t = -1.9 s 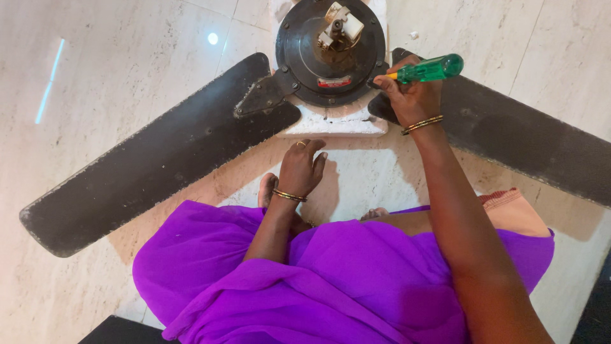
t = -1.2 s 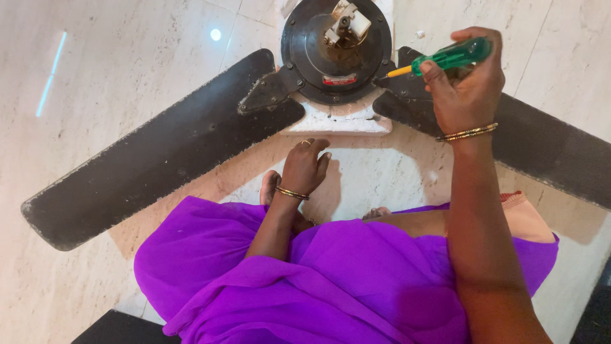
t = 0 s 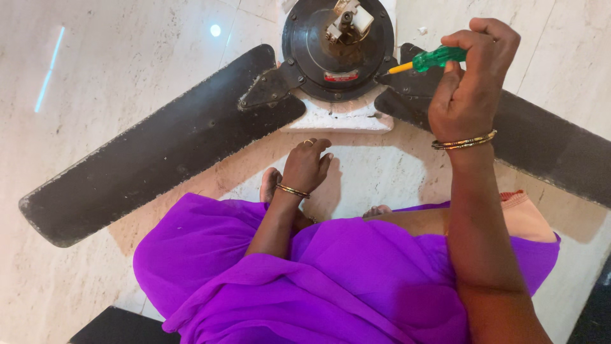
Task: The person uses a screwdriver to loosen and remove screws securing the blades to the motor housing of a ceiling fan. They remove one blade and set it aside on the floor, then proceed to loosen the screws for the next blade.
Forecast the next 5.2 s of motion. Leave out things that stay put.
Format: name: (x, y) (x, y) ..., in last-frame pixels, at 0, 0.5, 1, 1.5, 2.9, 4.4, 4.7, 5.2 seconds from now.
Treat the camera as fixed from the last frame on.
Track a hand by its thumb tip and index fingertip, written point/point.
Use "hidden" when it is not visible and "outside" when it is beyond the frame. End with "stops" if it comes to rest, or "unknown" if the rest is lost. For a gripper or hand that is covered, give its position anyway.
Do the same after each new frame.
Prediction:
left hand: (330, 156)/(329, 145) (329, 158)/(328, 147) (329, 157)/(328, 146) (328, 158)/(327, 146) (329, 152)/(329, 135) stops
right hand: (451, 65)/(449, 43) (448, 55)/(478, 27) (440, 61)/(456, 48) (448, 67)/(451, 44) (451, 63)/(455, 41) (462, 78)/(468, 42) (456, 71)/(469, 51) (462, 77)/(464, 51)

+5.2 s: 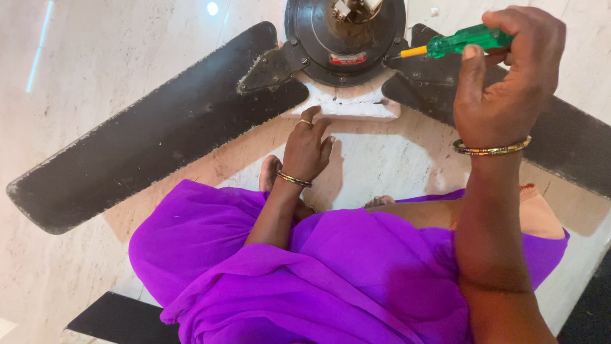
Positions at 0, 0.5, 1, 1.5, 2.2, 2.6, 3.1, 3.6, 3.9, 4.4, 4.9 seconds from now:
right hand: (483, 62)/(488, 33) (489, 63)/(486, 33) (469, 47)/(475, 33) (496, 67)/(488, 36) (471, 54)/(482, 43) (486, 65)/(499, 32) (495, 66)/(492, 36) (498, 65)/(500, 42) (489, 54)/(490, 38) (502, 53)/(501, 30) (495, 58)/(492, 37)

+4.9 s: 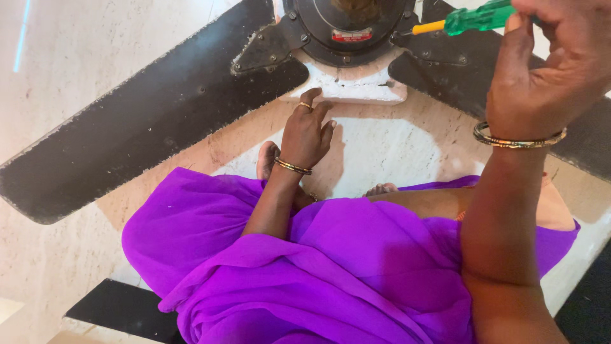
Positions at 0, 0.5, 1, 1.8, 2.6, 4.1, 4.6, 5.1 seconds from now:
green and yellow screwdriver: (463, 21) (461, 17) (463, 19) (462, 18) (456, 23) (450, 20) (424, 19) (427, 30)
right hand: (518, 34)/(517, 10) (520, 36)/(514, 22) (524, 28)/(524, 17) (513, 28)/(520, 13) (495, 27)/(515, 5) (462, 36)/outside (499, 29)/(537, 3) (420, 39)/(430, 27)

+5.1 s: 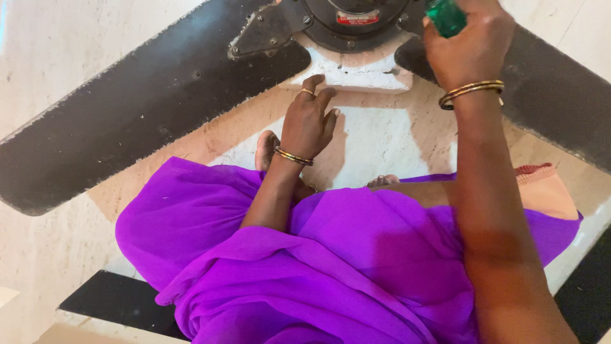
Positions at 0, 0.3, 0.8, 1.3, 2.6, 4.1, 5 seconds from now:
green and yellow screwdriver: (443, 17) (376, 52) (343, 112) (335, 108) (333, 105) stops
left hand: (336, 113)/(334, 94) (343, 106)/(333, 79) (328, 90)/(337, 90) (322, 86)/(327, 89) (321, 85)/(324, 85) (326, 90)/(324, 83) (329, 86)/(325, 81)
right hand: (435, 27)/(446, 14) (372, 66)/(385, 34) (348, 89)/(355, 69) (397, 29)/(411, 18) (404, 26)/(420, 7) (382, 64)/(379, 63) (368, 97)/(369, 79)

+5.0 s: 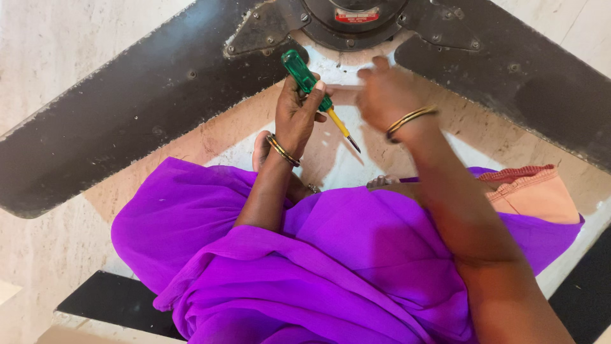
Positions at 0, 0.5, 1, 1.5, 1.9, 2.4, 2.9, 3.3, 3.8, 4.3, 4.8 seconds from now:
small dark screw: hidden hidden hidden hidden hidden (366, 51) (364, 55) (359, 72) (351, 95) (344, 117) hidden
left hand: (322, 84)/(318, 80) (320, 85)/(316, 78) (321, 86)/(316, 79) (322, 88)/(316, 80) (322, 87)/(315, 80) (319, 86)/(311, 78) (317, 87)/(311, 78) (316, 86)/(309, 76) (315, 84)/(306, 76) (314, 82)/(306, 71) (311, 78)/(308, 66)
right hand: (362, 95)/(363, 76) (364, 92)/(375, 62) (366, 92)/(375, 64) (355, 84)/(372, 51) (352, 81)/(364, 56) (350, 97)/(353, 58) (351, 90)/(359, 58) (351, 117)/(351, 103) (350, 130)/(352, 128) (378, 86)/(377, 83) (374, 69)/(376, 57)

